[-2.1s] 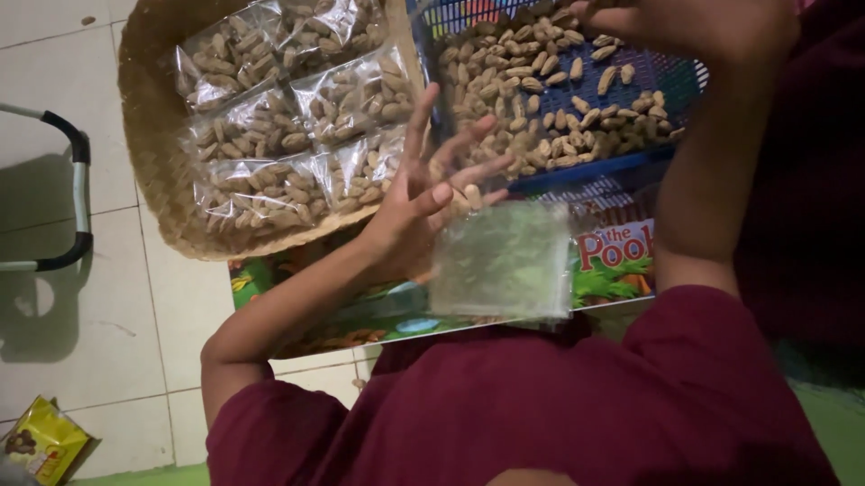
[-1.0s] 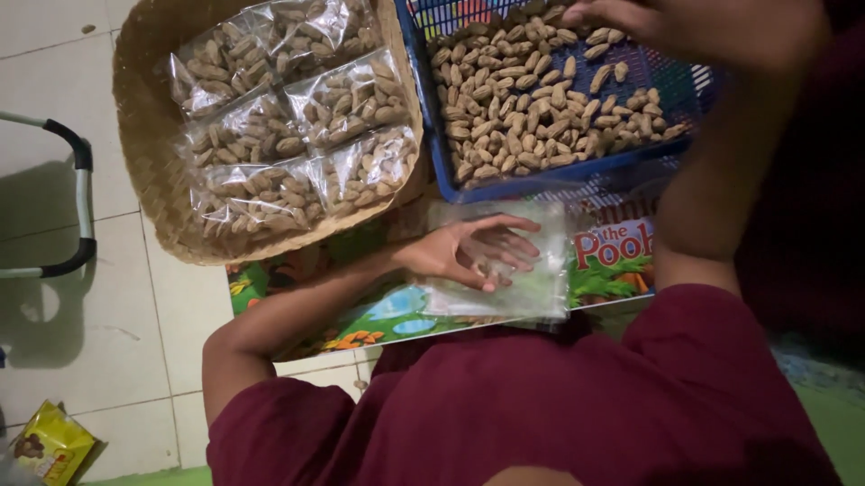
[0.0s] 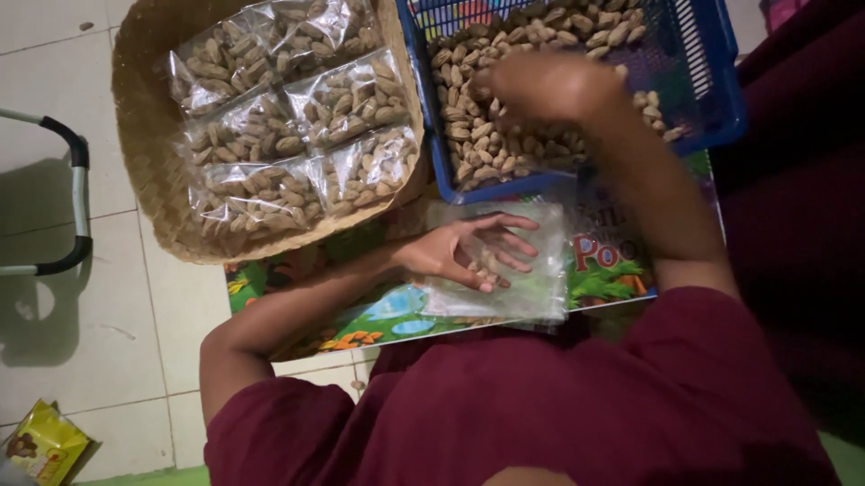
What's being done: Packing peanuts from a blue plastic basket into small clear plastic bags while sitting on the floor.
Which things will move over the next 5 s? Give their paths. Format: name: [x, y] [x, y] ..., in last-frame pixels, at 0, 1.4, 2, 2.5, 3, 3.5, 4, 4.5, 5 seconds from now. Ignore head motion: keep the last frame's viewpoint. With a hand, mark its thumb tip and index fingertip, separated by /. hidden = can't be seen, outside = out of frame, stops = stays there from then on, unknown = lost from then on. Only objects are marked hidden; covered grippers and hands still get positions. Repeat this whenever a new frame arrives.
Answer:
right hand: [521, 123]/[492, 95] [563, 140]/[552, 143] [574, 106]/[550, 87] [548, 143]/[551, 141] [545, 189]/[505, 174] [488, 134]/[470, 106] [539, 115]/[497, 96] [549, 209]/[475, 184] [511, 124]/[487, 104]

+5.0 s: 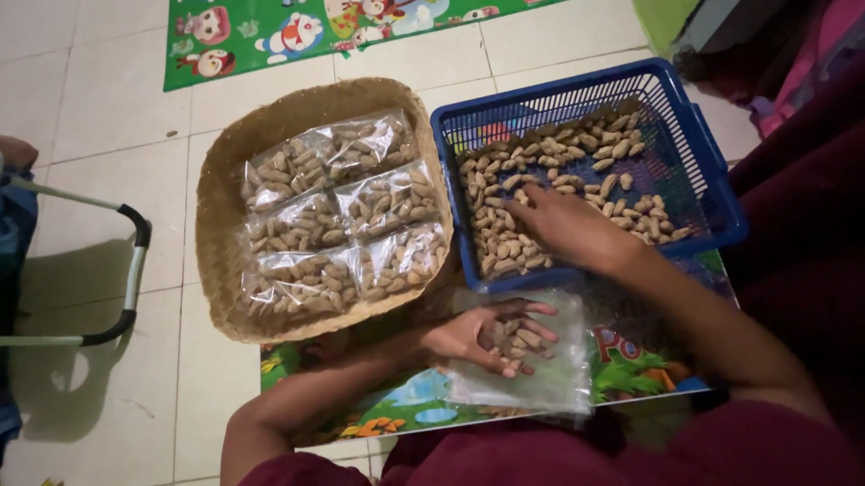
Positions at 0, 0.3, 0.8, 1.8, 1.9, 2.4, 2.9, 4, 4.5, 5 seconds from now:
right hand: [532, 223]/[511, 206] [524, 217]/[521, 201] [537, 244]/[512, 206] [561, 230]/[545, 217] [563, 233]/[544, 217] [567, 254]/[552, 248] [552, 223]/[550, 201] [550, 199]/[545, 185] [531, 233]/[529, 209] [539, 249]/[551, 242]

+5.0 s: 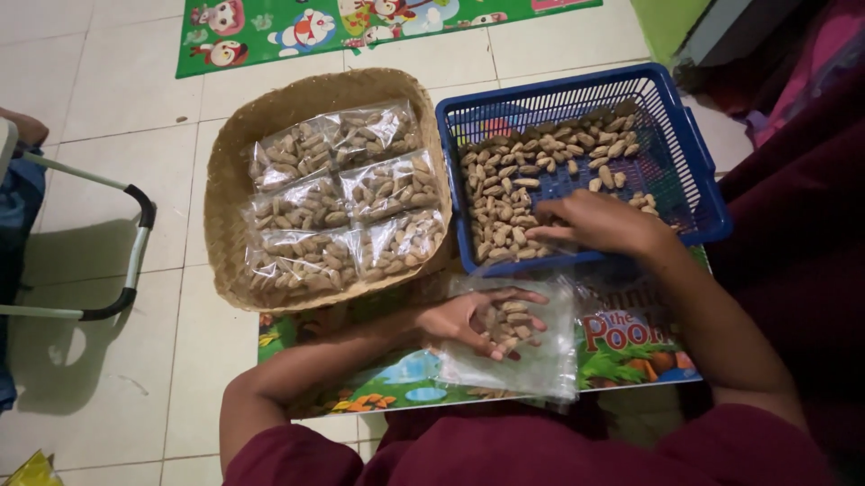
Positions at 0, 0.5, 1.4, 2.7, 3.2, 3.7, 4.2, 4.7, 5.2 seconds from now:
right hand: [537, 238]/[549, 233] [539, 216]/[530, 207] [553, 162]/[540, 132] [557, 252]/[545, 239] [588, 166]/[555, 147] [582, 214]/[544, 201] [542, 203]/[523, 184] [541, 271]/[530, 259] [597, 204]/[580, 201]

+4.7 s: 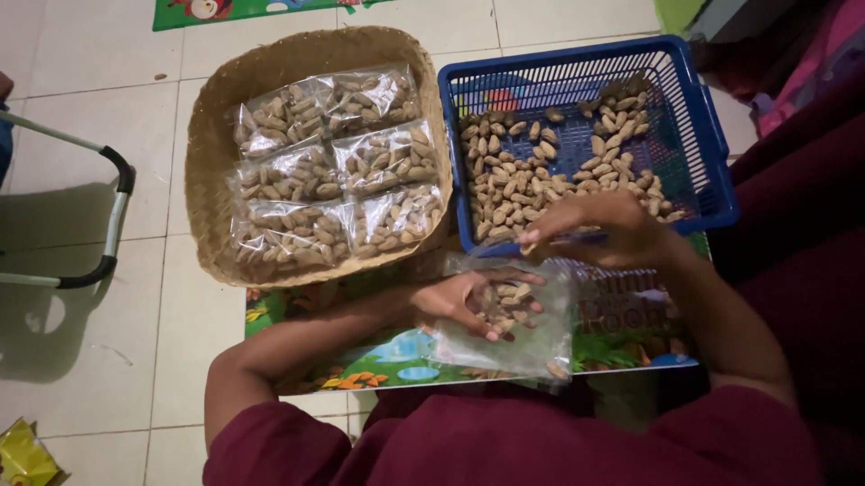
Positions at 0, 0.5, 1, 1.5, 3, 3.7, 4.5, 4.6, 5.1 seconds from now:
right hand: [545, 251]/[534, 239] [602, 185]/[585, 182] [563, 164]/[564, 145] [555, 202]/[552, 177] [550, 174]/[565, 173] [556, 270]/[559, 246] [572, 173]/[593, 177] [575, 197]/[588, 200] [562, 167]/[578, 173]

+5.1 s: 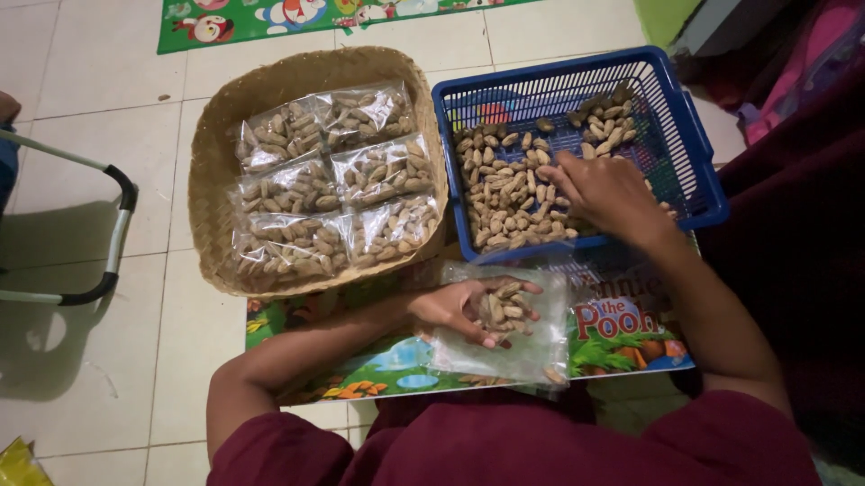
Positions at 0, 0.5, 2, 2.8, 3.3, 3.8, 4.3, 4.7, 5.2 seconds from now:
right hand: [554, 173]/[570, 178] [544, 174]/[563, 183] [568, 229]/[557, 210] [535, 222]/[534, 222] [529, 225]/[528, 218] [531, 238]/[511, 230] [534, 227]/[513, 225] [557, 204]/[526, 194] [549, 175]/[530, 165]

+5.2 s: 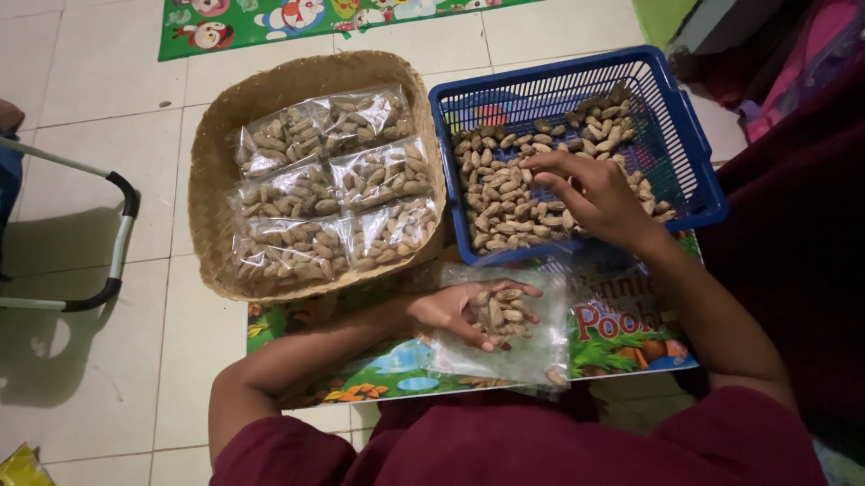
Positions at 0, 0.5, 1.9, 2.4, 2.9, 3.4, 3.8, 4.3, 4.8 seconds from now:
right hand: [545, 176]/[526, 166] [513, 278]/[501, 268] [575, 194]/[598, 180] [553, 214]/[542, 196] [562, 204]/[537, 188] [556, 178]/[538, 166] [556, 186]/[543, 180] [553, 180]/[544, 171] [544, 216]/[530, 199]

